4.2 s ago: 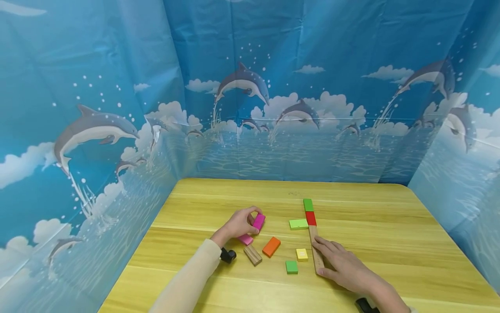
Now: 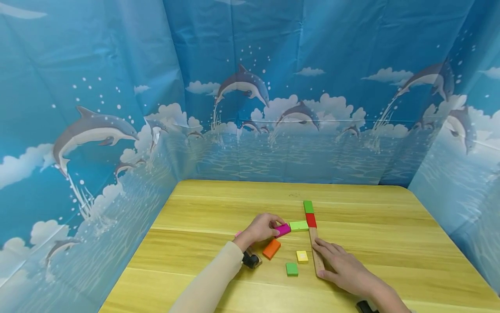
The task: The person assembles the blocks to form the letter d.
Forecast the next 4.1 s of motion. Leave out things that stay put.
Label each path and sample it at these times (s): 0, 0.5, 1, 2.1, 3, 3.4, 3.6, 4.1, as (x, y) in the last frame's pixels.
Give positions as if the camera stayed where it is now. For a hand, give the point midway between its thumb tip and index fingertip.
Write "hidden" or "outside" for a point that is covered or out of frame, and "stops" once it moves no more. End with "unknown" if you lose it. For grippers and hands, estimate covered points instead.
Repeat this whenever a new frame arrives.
pink rectangular block: (237, 235) (237, 235) (237, 235) (237, 235) (237, 235) (245, 241) stops

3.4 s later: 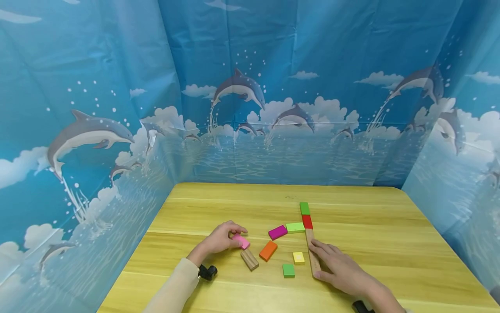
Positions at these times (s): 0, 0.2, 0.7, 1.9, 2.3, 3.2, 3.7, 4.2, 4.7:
pink rectangular block: (241, 241) (241, 241) (241, 243) (248, 241) (253, 241) (263, 244) stops
left hand: (257, 238) (257, 239) (255, 241) (263, 236) (268, 236) (276, 241) stops

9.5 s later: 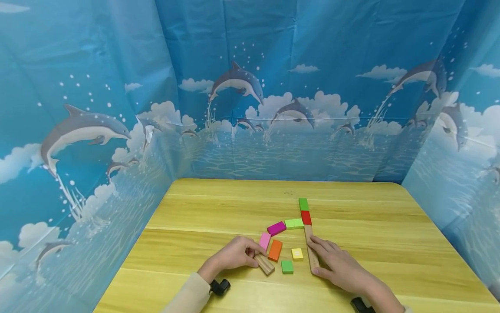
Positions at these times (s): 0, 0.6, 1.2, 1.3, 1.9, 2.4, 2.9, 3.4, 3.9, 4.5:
left hand: (275, 261) (280, 261) (280, 261) (280, 261) (279, 253) (277, 239) (283, 244) unknown

